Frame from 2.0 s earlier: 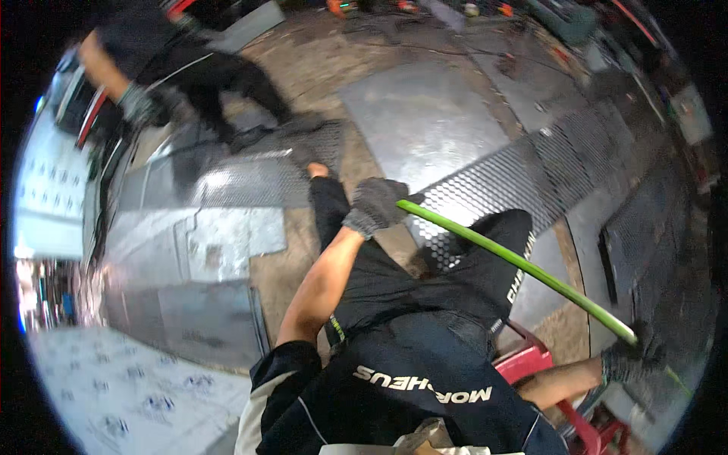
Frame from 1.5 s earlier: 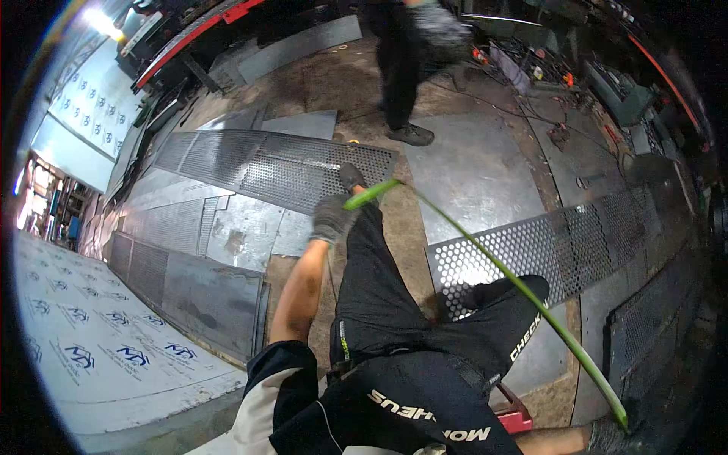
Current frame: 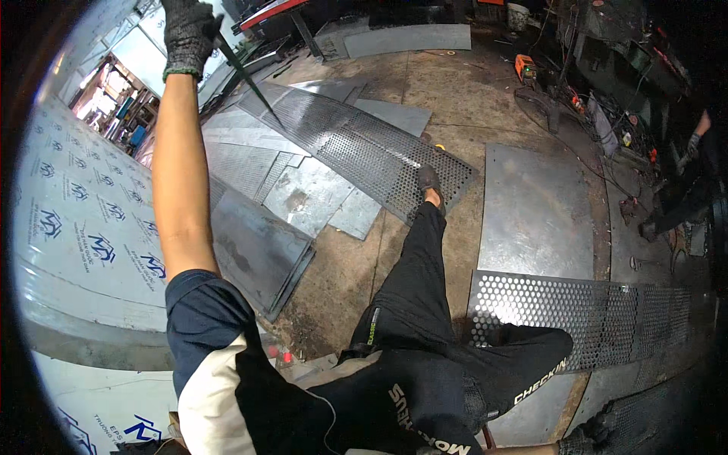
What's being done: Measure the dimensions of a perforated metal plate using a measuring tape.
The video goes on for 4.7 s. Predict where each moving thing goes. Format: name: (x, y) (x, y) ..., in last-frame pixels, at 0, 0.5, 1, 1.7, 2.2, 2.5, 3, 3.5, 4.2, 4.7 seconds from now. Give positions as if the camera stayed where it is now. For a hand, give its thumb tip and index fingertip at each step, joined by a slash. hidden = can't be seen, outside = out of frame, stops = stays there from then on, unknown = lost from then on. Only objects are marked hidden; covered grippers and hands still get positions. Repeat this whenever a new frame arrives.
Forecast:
green measuring tape strip: (250, 82) (327, 147) (358, 242) (313, 247) (302, 223) (270, 229) (257, 232) (303, 135) (412, 33) (474, 95)
left hand: outside (268, 133)/(264, 136) (340, 310)/(335, 311) (321, 297)/(322, 295) (306, 285)/(314, 274) (276, 268)/(280, 261) (266, 275)/(265, 270) (309, 177)/(305, 180) (418, 92)/(415, 91) (424, 107)/(423, 103)
right hand: (600, 419)/(601, 425) (592, 450)/(597, 439) (620, 424)/(625, 408) (504, 298)/(504, 296) (518, 303)/(515, 302) (513, 302)/(513, 300) (515, 303)/(514, 300) (513, 303)/(513, 304) (514, 311)/(516, 310) (517, 319)/(519, 317)

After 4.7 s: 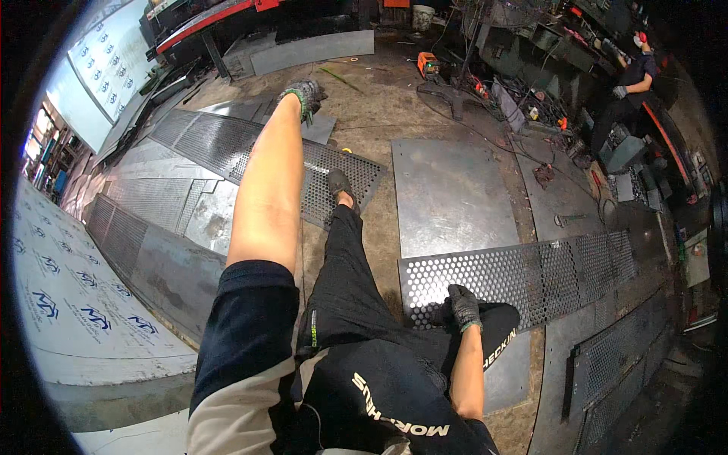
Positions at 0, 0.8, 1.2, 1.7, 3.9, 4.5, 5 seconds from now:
green measuring tape strip: (332, 75) (314, 111) (284, 72) (277, 160) (440, 240) (450, 233) (478, 271)
left hand: (282, 102)/(281, 98) (282, 91)/(292, 79) (265, 106)/(263, 105) (310, 194)/(312, 192) (367, 285)/(373, 298) (366, 286)/(370, 296) (352, 296)/(364, 303)
right hand: (436, 279)/(438, 276) (439, 279)/(441, 278) (432, 277)/(436, 273) (428, 272)/(429, 271) (436, 278)/(429, 283) (450, 283)/(440, 292) (470, 291)/(457, 279)

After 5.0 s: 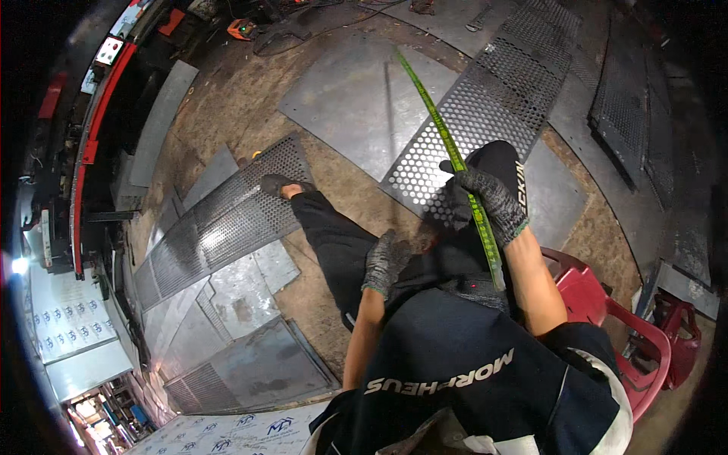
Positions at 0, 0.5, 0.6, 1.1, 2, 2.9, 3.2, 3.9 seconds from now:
green measuring tape strip: (450, 148) (538, 119) (594, 133) (615, 116) (482, 58) (336, 98) (294, 159) (311, 123)
left hand: (382, 246)/(398, 242) (370, 239)/(387, 242) (377, 233)/(397, 240) (381, 231)/(400, 237) (380, 233)/(399, 241) (378, 246)/(392, 235) (389, 238)/(399, 236) (390, 230)/(401, 233)
right hand: (457, 175)/(439, 171) (537, 127)/(530, 128) (591, 128)/(583, 122) (600, 119)/(592, 84) (474, 155)/(476, 151) (415, 218)/(412, 207) (390, 260)/(388, 241) (399, 248)/(392, 234)

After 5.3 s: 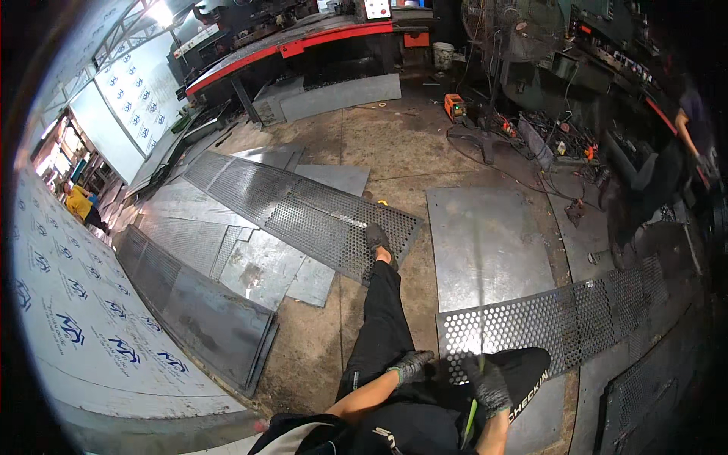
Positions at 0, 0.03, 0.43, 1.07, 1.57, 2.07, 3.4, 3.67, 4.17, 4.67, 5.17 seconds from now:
green measuring tape strip: (481, 313) (473, 361) (435, 290) (568, 358) (515, 340) (457, 299) (500, 386) (480, 308) (515, 320) (563, 392) (494, 390)
right hand: (470, 363)/(471, 366) (461, 366)/(462, 367) (477, 355)/(472, 355) (533, 361)/(543, 357) (496, 351)/(513, 337) (482, 350)/(476, 354) (521, 359)/(533, 354) (479, 359)/(478, 353) (507, 351)/(503, 351) (552, 373)/(557, 387) (507, 353)/(520, 342)

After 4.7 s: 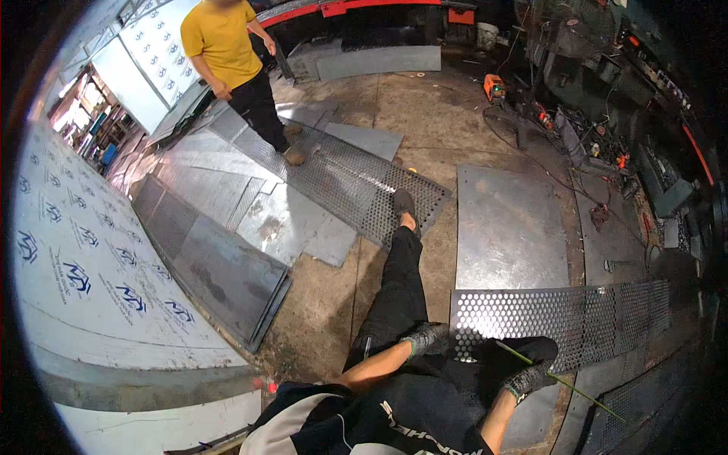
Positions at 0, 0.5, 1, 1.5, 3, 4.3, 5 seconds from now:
green measuring tape strip: (560, 380) (493, 368) (477, 296) (555, 313) (576, 283) (476, 353) (481, 355)
left hand: (445, 328)/(449, 334) (438, 324)/(440, 328) (436, 318)/(442, 326) (433, 330)/(434, 333) (489, 371)/(492, 334) (318, 287)/(319, 285) (322, 281)/(325, 277)
right hand: (552, 359)/(554, 375) (510, 332)/(524, 323) (481, 335)/(482, 321) (538, 337)/(534, 336) (524, 334)/(529, 326) (626, 371)/(621, 369) (620, 390)/(621, 377)

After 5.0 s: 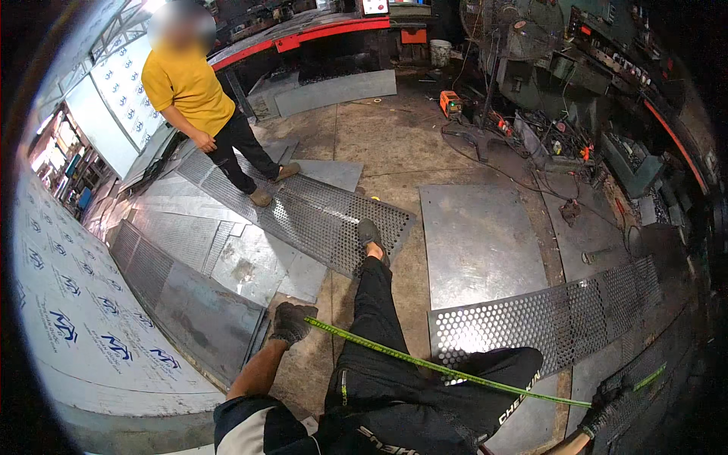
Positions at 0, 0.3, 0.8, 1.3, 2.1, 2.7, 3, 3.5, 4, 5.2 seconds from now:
green measuring tape strip: (466, 377) (458, 375) (488, 342) (460, 232) (462, 286) (475, 307) (480, 308) (494, 327) (490, 307) (497, 304)
left hand: (304, 321)/(306, 316) (298, 324)/(300, 320) (409, 335)/(402, 340) (421, 328)/(425, 336) (427, 343)/(428, 350) (433, 352)/(427, 361) (440, 354)/(432, 360) (444, 370)/(442, 369) (438, 363)/(433, 361) (418, 358)/(412, 362)
right hand: (617, 384)/(617, 372) (606, 383)/(617, 372) (473, 348)/(470, 340) (493, 339)/(487, 337) (446, 357)/(450, 358) (437, 356)/(446, 358) (441, 357)/(449, 356) (441, 366)/(449, 359) (437, 373)/(441, 354) (432, 361)/(441, 349)

